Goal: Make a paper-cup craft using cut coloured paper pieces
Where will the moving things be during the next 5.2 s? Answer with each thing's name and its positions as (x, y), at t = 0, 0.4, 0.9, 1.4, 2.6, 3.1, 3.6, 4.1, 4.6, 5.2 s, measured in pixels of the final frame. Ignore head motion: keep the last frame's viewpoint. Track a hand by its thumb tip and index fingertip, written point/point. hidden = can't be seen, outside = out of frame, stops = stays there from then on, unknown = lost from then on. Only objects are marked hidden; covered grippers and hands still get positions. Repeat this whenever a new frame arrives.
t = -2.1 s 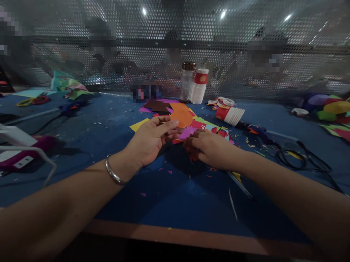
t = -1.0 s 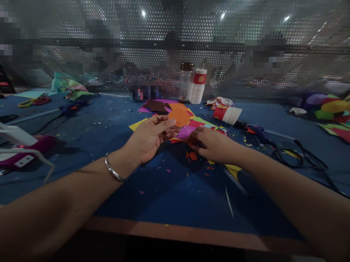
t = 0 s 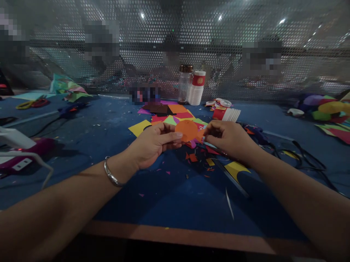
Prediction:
round orange paper craft: (186, 131) (192, 141) (195, 145) (196, 144) (183, 128) (183, 127) (181, 126) (186, 134) (188, 138) (190, 140)
small orange paper piece: (200, 135) (201, 130) (194, 134) (194, 135) (181, 117) (181, 117) (180, 116) (192, 126) (196, 132) (201, 135)
left hand: (181, 135)/(177, 130) (192, 148)/(181, 141) (198, 153)/(186, 145) (198, 156)/(185, 146) (182, 136)/(171, 130) (181, 135)/(172, 130) (177, 131)/(172, 128) (184, 134)/(180, 131) (185, 137)/(183, 131) (188, 140)/(187, 133)
right hand: (205, 138)/(206, 138) (202, 126)/(206, 129) (194, 133)/(198, 132) (192, 132)/(195, 132) (194, 160)/(191, 158) (196, 151)/(193, 151) (195, 145)/(195, 145) (198, 144)/(198, 131) (197, 147)/(199, 128) (195, 150)/(197, 130)

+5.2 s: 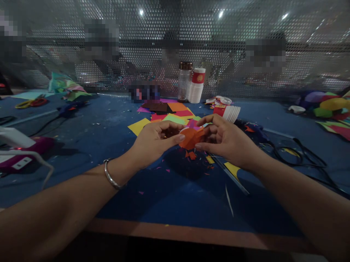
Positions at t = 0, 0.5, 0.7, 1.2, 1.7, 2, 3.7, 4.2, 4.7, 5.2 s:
round orange paper craft: (190, 138) (190, 138) (190, 138) (189, 137) (188, 136) (186, 139) (186, 130) (186, 132) (187, 137) (190, 143)
blue hot glue gun: (254, 129) (254, 129) (254, 129) (254, 129) (254, 129) (254, 129) (253, 128) (249, 125) (243, 121) (236, 116)
left hand: (188, 137)/(187, 130) (189, 139)/(187, 130) (188, 139)/(187, 131) (187, 137)/(184, 129) (186, 135)/(183, 128) (181, 136)/(181, 124) (180, 129)/(176, 127) (180, 129)/(177, 129) (184, 133)/(176, 125) (185, 138)/(180, 132)
right hand: (195, 148)/(197, 128) (196, 147)/(197, 127) (196, 147)/(197, 128) (195, 146)/(197, 129) (194, 145)/(197, 129) (195, 137)/(199, 127) (249, 132)/(259, 137) unknown

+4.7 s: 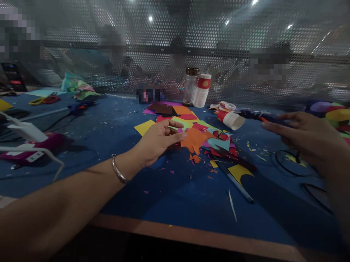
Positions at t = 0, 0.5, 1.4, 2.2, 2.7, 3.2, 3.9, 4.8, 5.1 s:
round orange paper craft: (193, 140) (195, 146) (196, 150) (196, 151) (196, 151) (194, 146) (193, 143) stops
blue hot glue gun: (248, 127) (241, 122) (237, 123) (237, 123) (236, 124) (244, 119) (242, 121) stops
left hand: (190, 136)/(183, 128) (191, 140)/(185, 134) (196, 143)/(190, 141) (197, 143)/(189, 142) (197, 143)/(190, 142) (191, 141)/(188, 136) (190, 140)/(188, 137) (189, 139)/(189, 137) (187, 137)/(187, 137)

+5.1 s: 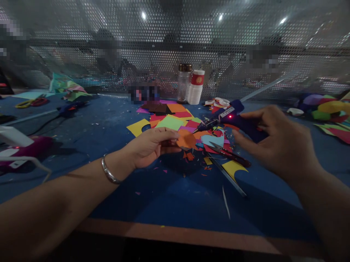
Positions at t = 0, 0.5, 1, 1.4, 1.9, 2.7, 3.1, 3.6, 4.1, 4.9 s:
round orange paper craft: (185, 140) (179, 128) (180, 129) (179, 128) (179, 128) (180, 132) (184, 143) (188, 152) (196, 155) (197, 155)
blue hot glue gun: (231, 116) (280, 107) (257, 125) (247, 131) stops
small orange paper piece: hidden hidden hidden hidden (188, 158) (198, 154) (204, 146) (203, 142) stops
left hand: (179, 135)/(178, 135) (170, 127)/(173, 126) (173, 128)/(171, 127) (173, 127)/(173, 126) (173, 126)/(171, 126) (175, 130)/(173, 130) (179, 138)/(180, 137) (185, 147)/(185, 145) (190, 152)/(191, 147) (191, 153)/(189, 146)
right hand: (232, 133)/(239, 121) (273, 119)/(292, 115) (247, 124)/(260, 128) (207, 143)/(208, 142) (192, 162)/(193, 169) (197, 155)/(207, 164) (203, 146)/(213, 158) (201, 142)/(210, 154) (200, 138)/(207, 148) (201, 138)/(206, 149)

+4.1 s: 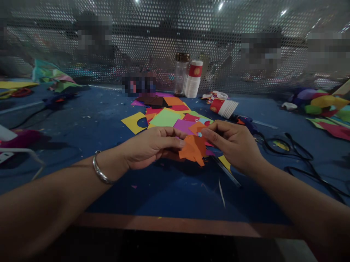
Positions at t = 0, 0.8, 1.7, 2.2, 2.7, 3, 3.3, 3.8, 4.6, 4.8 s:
round orange paper craft: (193, 148) (194, 148) (190, 157) (189, 160) (188, 162) stops
small orange paper piece: (199, 135) (198, 133) (198, 135) (197, 142) (195, 143) (192, 144) (191, 145) (190, 144) stops
left hand: (187, 145)/(188, 140) (188, 146)/(186, 139) (188, 147)/(189, 143) (188, 146)/(188, 142) (188, 147)/(188, 143) (189, 148)/(191, 145) (189, 149)/(192, 143) (189, 148)/(192, 142) (190, 151)/(193, 144) (191, 152)/(192, 145)
right hand: (197, 130)/(204, 141) (198, 131)/(203, 141) (196, 136)/(200, 141) (195, 140)/(204, 150) (193, 142)/(207, 154) (191, 143)/(202, 154) (190, 145)/(198, 155) (192, 145)/(199, 155) (191, 144)/(195, 154) (191, 142)/(195, 152)

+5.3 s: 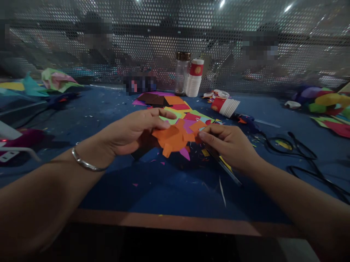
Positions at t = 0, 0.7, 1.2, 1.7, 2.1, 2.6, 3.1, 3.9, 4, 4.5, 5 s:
round orange paper craft: (172, 138) (182, 152) (184, 148) (186, 148) (185, 148) (177, 138) (184, 142) (185, 148) (186, 148) (186, 149) (186, 140)
small orange paper piece: (197, 135) (191, 138) (193, 143) (194, 142) (193, 141) (195, 139) (197, 135) (190, 137) (190, 137) (190, 138) hidden
left hand: (173, 129)/(177, 119) (183, 139)/(184, 132) (182, 136)/(183, 129) (185, 136)/(185, 132) (183, 137)/(184, 132) (175, 131)/(175, 123) (179, 139)/(179, 131) (189, 138)/(185, 139) (188, 139)/(184, 139) (191, 139)/(185, 141) (191, 131)/(181, 132)
right hand: (195, 134)/(202, 147) (193, 133)/(204, 150) (190, 143)/(203, 152) (190, 142)/(203, 154) (192, 138)/(202, 154) (197, 138)/(204, 152) (197, 136)/(203, 147) (189, 138)/(197, 148) (189, 138)/(196, 148) (191, 138)/(197, 149) (186, 150)/(192, 148)

